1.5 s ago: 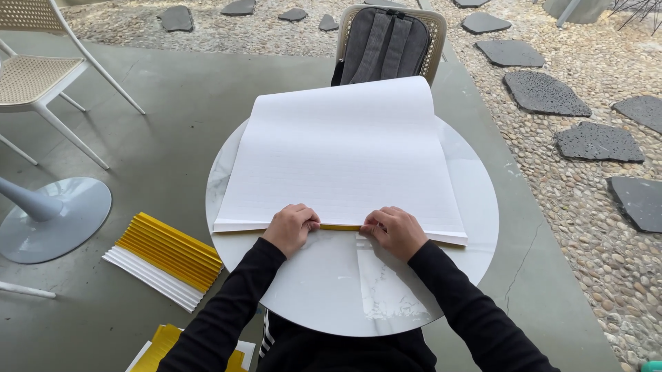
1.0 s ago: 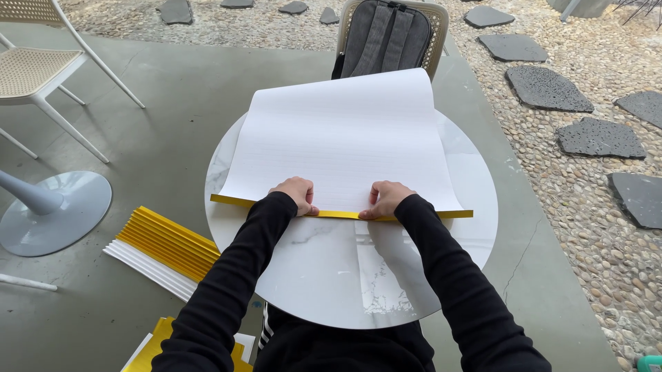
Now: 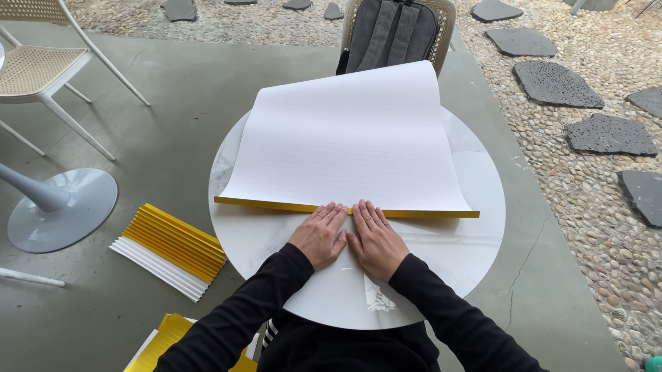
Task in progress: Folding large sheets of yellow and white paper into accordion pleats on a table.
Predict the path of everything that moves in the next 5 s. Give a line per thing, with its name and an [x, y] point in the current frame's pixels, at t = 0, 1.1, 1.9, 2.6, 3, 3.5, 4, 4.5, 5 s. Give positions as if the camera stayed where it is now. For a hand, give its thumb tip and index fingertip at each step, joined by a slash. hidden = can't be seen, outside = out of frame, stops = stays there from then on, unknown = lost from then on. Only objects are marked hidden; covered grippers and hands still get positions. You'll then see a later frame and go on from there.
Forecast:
left hand: [347, 234]/[347, 211] [359, 232]/[354, 213] [353, 233]/[351, 214] [331, 226]/[328, 210] [263, 209]/[249, 198] [321, 220]/[318, 195] [342, 196]/[345, 189] [339, 198]/[348, 190] [336, 200]/[343, 192]
right hand: [347, 235]/[353, 209] [354, 238]/[355, 213] [435, 234]/[449, 213] [386, 232]/[397, 212] [418, 229]/[445, 208] [375, 224]/[374, 207] [356, 195]/[352, 186] [356, 200]/[352, 191] [359, 199]/[356, 190]

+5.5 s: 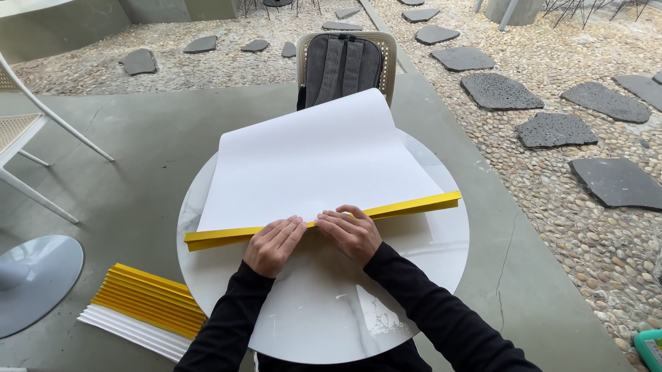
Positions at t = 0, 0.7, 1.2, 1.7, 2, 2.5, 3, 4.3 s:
large yellow and white paper sheet: [314, 173] [320, 170] [324, 171] [328, 169] [328, 166] [325, 170] [317, 170] [295, 177]
left hand: [302, 234]/[309, 226] [291, 237]/[297, 230] [284, 241]/[287, 236] [246, 249]/[245, 243] [230, 245]/[239, 240] [264, 240]/[257, 227] [307, 233]/[310, 226] [298, 238]/[299, 232]
right hand: [319, 230]/[313, 224] [319, 227]/[312, 224] [315, 230]/[309, 230] [319, 226]/[311, 228] [321, 224]/[316, 224] [313, 228]/[309, 228] [319, 230]/[313, 226] [403, 224]/[402, 217]

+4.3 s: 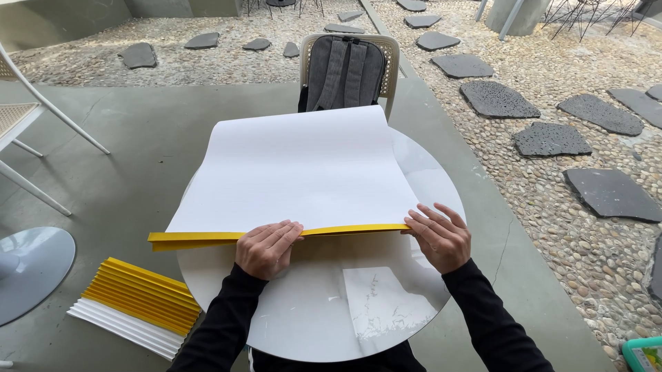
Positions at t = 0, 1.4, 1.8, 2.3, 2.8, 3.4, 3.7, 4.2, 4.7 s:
large yellow and white paper sheet: [300, 176] [322, 100] [306, 187] [310, 178] [315, 178] stops
left hand: [300, 236]/[302, 231] [251, 212]/[250, 192] [300, 261]/[306, 255] [311, 250]/[309, 246] [294, 247]/[296, 247] [267, 252]/[267, 252] [269, 248]/[268, 251] [252, 256]/[250, 256] [234, 261]/[231, 259]
right hand: [405, 226]/[404, 219] [407, 165]/[417, 159] [397, 179]/[414, 156] [334, 247]/[332, 242] [298, 249]/[298, 244] [288, 254]/[287, 247] [276, 248]/[274, 246] [265, 259]/[263, 252] [261, 253]/[261, 250]

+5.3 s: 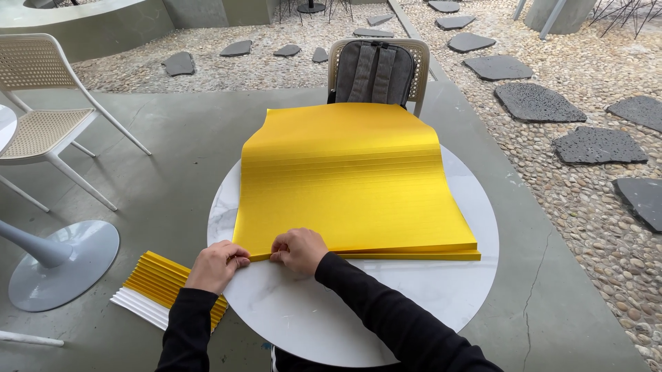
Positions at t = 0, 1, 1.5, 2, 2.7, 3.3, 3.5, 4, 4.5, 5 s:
large yellow and white paper sheet: [343, 181] [343, 182] [341, 180] [341, 182] [332, 182] stops
left hand: [249, 258]/[248, 259] [325, 255]/[325, 254] [340, 253]/[340, 251] [345, 248]/[340, 250] [363, 251]/[360, 251] [387, 258]/[385, 251] [387, 247]/[382, 249] [407, 251]/[398, 254] [411, 249]/[405, 255] [404, 253]/[402, 253]
right hand: [273, 254]/[276, 253] [331, 254]/[327, 248] [351, 249]/[345, 246] [351, 243]/[345, 247] [368, 249]/[363, 245] [396, 252]/[391, 249] [394, 248]/[389, 246] [408, 253]/[408, 249] [431, 254]/[429, 253] [446, 249]/[438, 249]

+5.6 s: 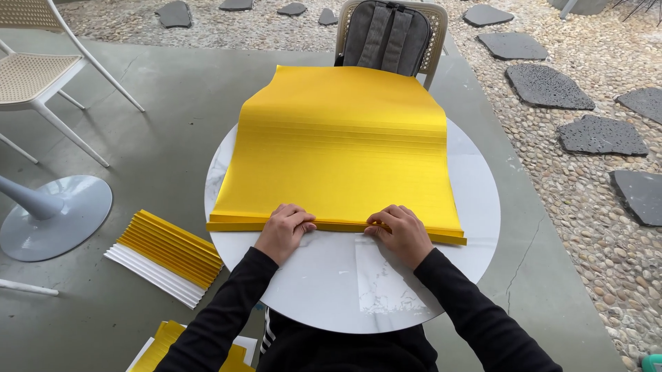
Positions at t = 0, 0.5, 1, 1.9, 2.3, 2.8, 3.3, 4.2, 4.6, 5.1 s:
left hand: [314, 223]/[313, 220] [317, 210]/[313, 210] [315, 213]/[308, 206] [346, 235]/[348, 214] [344, 235]/[347, 214] [345, 235]/[348, 214] [345, 234]/[348, 214] [349, 237]/[350, 217] [345, 234]/[349, 214] [344, 234]/[349, 214]
right hand: [369, 229]/[369, 221] [368, 213]/[371, 216] [349, 224]/[340, 212] [377, 219]/[378, 213] [386, 213]/[388, 214] [411, 216]/[418, 219] [427, 214]/[431, 216] [416, 210]/[409, 188] [344, 239]/[353, 214] [414, 238]/[419, 215]

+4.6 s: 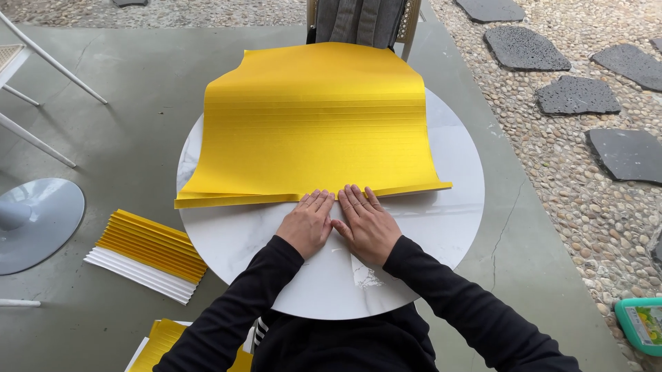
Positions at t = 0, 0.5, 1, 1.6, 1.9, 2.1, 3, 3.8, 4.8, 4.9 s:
left hand: [332, 219]/[334, 198] [331, 219]/[334, 198] [339, 222]/[340, 200] [319, 205]/[316, 191] [287, 189]/[277, 191] [286, 183]/[275, 192] [217, 177]/[209, 192] [313, 221]/[300, 195] [334, 216]/[329, 197] [331, 218]/[324, 198]
right hand: [331, 225]/[338, 198] [401, 216]/[405, 193] [365, 181]/[360, 167] [326, 223]/[319, 199] [321, 227]/[319, 198] [323, 229]/[320, 199] [323, 230]/[321, 199] [330, 223]/[331, 196] stops

